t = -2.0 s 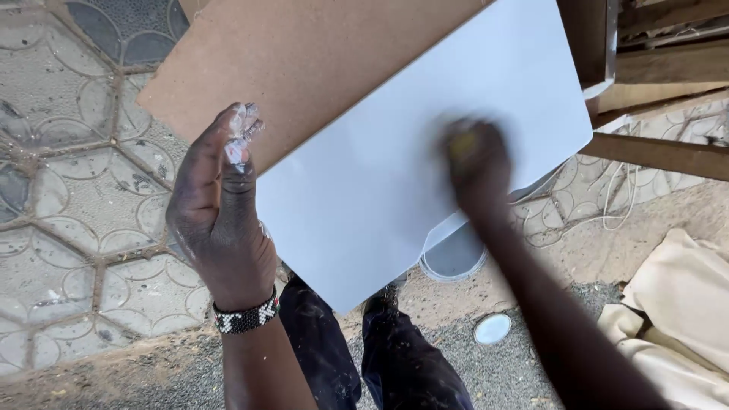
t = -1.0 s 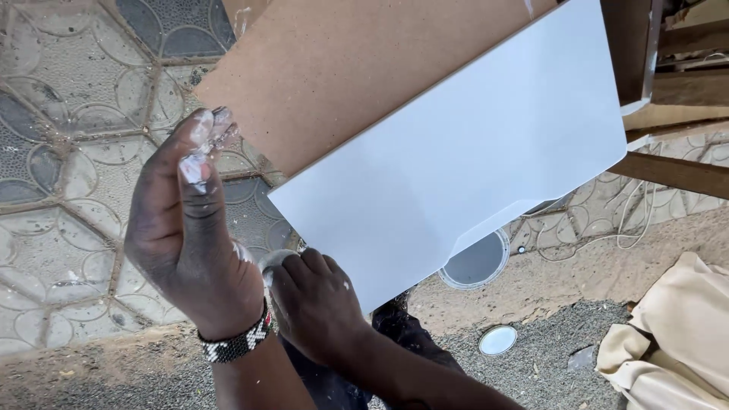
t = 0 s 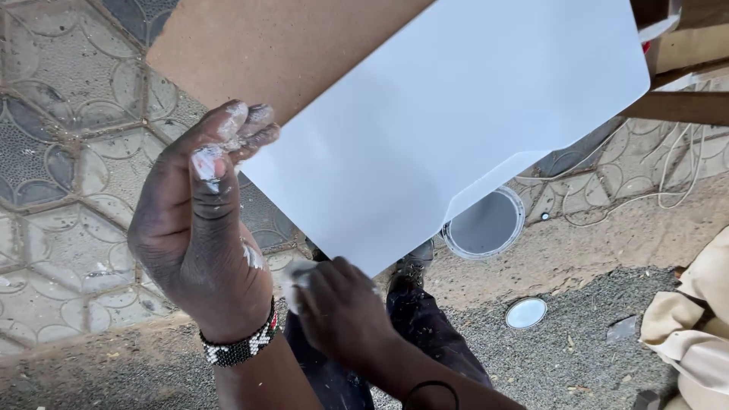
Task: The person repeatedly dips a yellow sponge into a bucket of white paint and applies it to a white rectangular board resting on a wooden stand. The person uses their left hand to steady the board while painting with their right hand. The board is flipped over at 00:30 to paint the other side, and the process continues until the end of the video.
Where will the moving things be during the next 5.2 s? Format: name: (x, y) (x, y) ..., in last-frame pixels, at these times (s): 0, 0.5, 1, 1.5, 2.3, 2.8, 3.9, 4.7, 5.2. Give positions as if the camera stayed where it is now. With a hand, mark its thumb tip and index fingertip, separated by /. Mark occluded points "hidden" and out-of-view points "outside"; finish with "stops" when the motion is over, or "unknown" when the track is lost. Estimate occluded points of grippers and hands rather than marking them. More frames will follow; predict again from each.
yellow paint-soaked sponge: (297, 281) (578, 88) (299, 295) (477, 224) (474, 229) (466, 244) (467, 223) (471, 242) (585, 215)
left hand: (215, 155)/(235, 116) (241, 185)/(264, 154) (146, 253)/(160, 228) (477, 286)/(469, 298) (442, 250)/(437, 238) (443, 254)/(438, 239) (437, 251)/(436, 239) (440, 249)/(440, 234) (503, 295)/(501, 308)
right hand: (303, 297)/(304, 285) (576, 84)/(587, 81) (301, 302)/(299, 287) (472, 228)/(477, 214) (480, 223)/(474, 222) (466, 233)/(462, 232) (477, 213)/(474, 215) (472, 224)/(468, 228) (608, 222)/(586, 181)

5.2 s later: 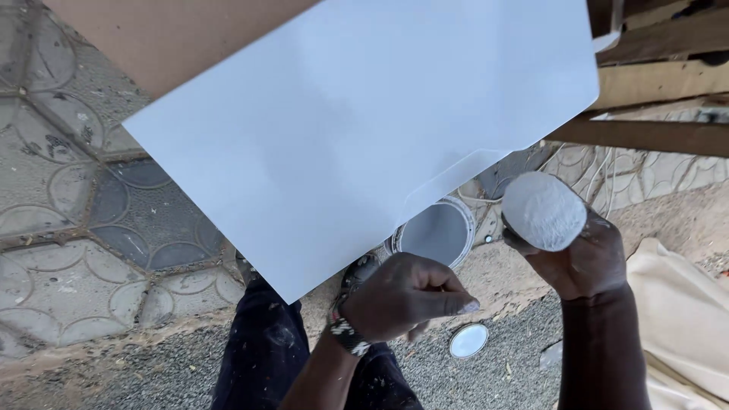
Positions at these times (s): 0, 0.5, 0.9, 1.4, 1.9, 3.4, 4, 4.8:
yellow paint-soaked sponge: (543, 212) (456, 137) (483, 139) (256, 262) (589, 72) (515, 138) (625, 65) (573, 134)
left hand: (466, 297)/(461, 314) (121, 220)/(169, 231) (86, 200)/(154, 232) (25, 199)/(86, 191) (84, 187)/(79, 142) (33, 208)/(59, 163) (319, 167)/(338, 140) (481, 257)/(472, 289)
right hand: (568, 217)/(543, 178) (438, 140)/(444, 131) (466, 127)/(478, 139) (283, 270)/(282, 265) (580, 73)/(586, 70) (499, 132)/(518, 126) (621, 57)/(633, 54) (580, 136)/(583, 133)

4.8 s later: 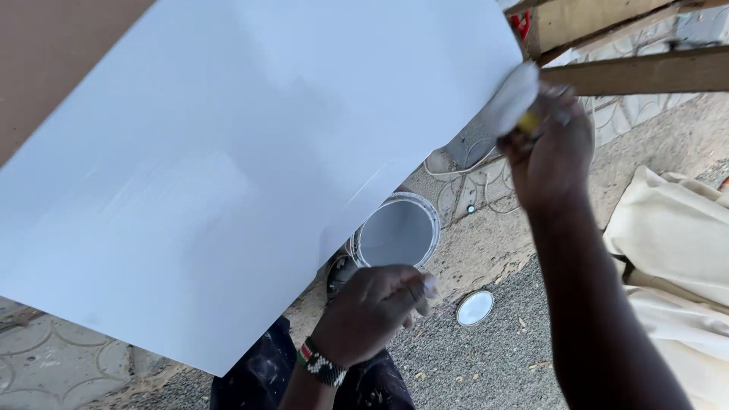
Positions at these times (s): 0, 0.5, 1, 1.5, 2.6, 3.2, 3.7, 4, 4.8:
yellow paint-soaked sponge: (516, 106) (392, 225) (386, 221) (381, 246) (441, 140) (454, 123) (407, 154) (607, 18) (515, 111)
left hand: (428, 280)/(431, 309) (346, 252)/(361, 271) (346, 269)/(343, 254) (345, 260)/(351, 252) (408, 214)/(403, 191) (414, 203)/(423, 186) (415, 198)/(426, 177) (420, 200)/(428, 180) (357, 220)/(376, 215)
right hand: (524, 107)/(527, 104) (393, 233)/(395, 223) (390, 222)/(394, 221) (388, 234)/(385, 237) (447, 134)/(449, 117) (453, 122)/(467, 130) (414, 152)/(424, 152) (624, 1)/outside (528, 106)/(546, 104)

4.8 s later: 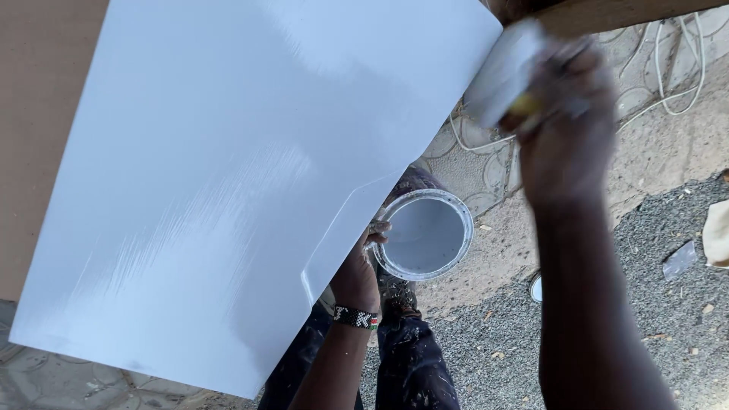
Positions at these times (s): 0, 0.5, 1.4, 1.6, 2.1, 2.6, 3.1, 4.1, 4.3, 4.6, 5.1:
yellow paint-soaked sponge: (509, 82) (487, 98) (430, 209) (425, 220) (430, 251) (425, 240) (321, 376) (243, 398) (257, 387) (266, 369) (237, 407)
left hand: (365, 229)/(385, 219) (362, 242)/(375, 239) (361, 297)/(365, 273) (372, 291)/(377, 269) (383, 287)/(389, 261) (376, 288)/(382, 261) (278, 341)/(307, 321) outside/(193, 375) outside/(193, 370) outside/(187, 365) (164, 405)/(204, 362)
right hand: (526, 71)/(550, 64) (486, 89)/(498, 77) (424, 213)/(426, 217) (434, 205)/(437, 211) (440, 249)/(427, 238) (434, 237)/(428, 231) (322, 391)/(331, 350) (236, 402)/(249, 389) (257, 387)/(263, 392) (266, 373)/(277, 379) outside

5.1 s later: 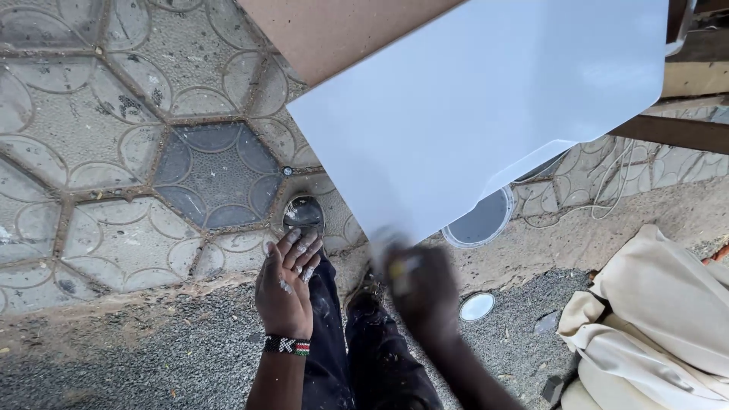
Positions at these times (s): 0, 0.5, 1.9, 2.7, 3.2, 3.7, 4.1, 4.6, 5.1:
yellow paint-soaked sponge: (393, 256) (412, 263) (460, 216) (550, 240) (422, 167) (386, 132) (453, 85) (469, 65) (421, 62)
left hand: (268, 248)/(298, 230) (303, 273)/(326, 256) (442, 243)/(436, 226) (375, 212)/(376, 202) (286, 177)/(297, 156) (274, 162)/(294, 140) (273, 155)/(295, 133) (267, 155)/(294, 136) (228, 137)/(232, 116)
right hand: (403, 266)/(394, 270) (422, 269)/(422, 263) (475, 210)/(464, 213) (569, 236)/(552, 213) (429, 162)/(433, 146) (368, 134)/(381, 116) (432, 85)/(453, 73) (449, 70)/(470, 50) (411, 56)/(419, 53)

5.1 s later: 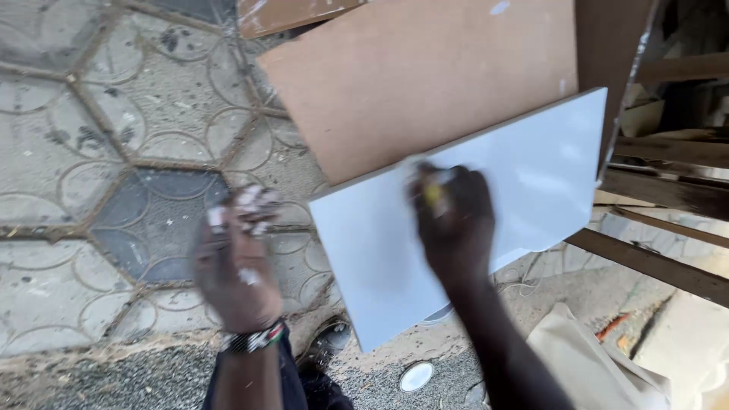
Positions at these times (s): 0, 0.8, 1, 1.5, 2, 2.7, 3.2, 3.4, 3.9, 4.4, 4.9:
yellow paint-soaked sponge: (425, 186) (289, 251) (306, 249) (651, 117) (595, 198) (424, 298) (407, 278) (409, 279) (406, 302) (403, 302) (415, 302)
left hand: (230, 224)/(235, 200) (196, 195)/(194, 139) (236, 217)/(261, 166) (458, 204)/(461, 180) (592, 320)/(587, 301) (423, 319)/(417, 314) (410, 319)/(405, 313) (407, 317)/(399, 312) (396, 315)/(389, 310) (372, 331)/(380, 318) (377, 330)/(377, 320)
right hand: (417, 180)/(424, 177) (297, 258)/(291, 239) (309, 265)/(305, 245) (656, 110)/(665, 101) (602, 194)/(597, 196) (422, 299)/(426, 285) (405, 282)/(406, 279) (411, 283)/(409, 280) (415, 292)/(409, 294) (408, 291)/(405, 294) (420, 290)/(416, 290)

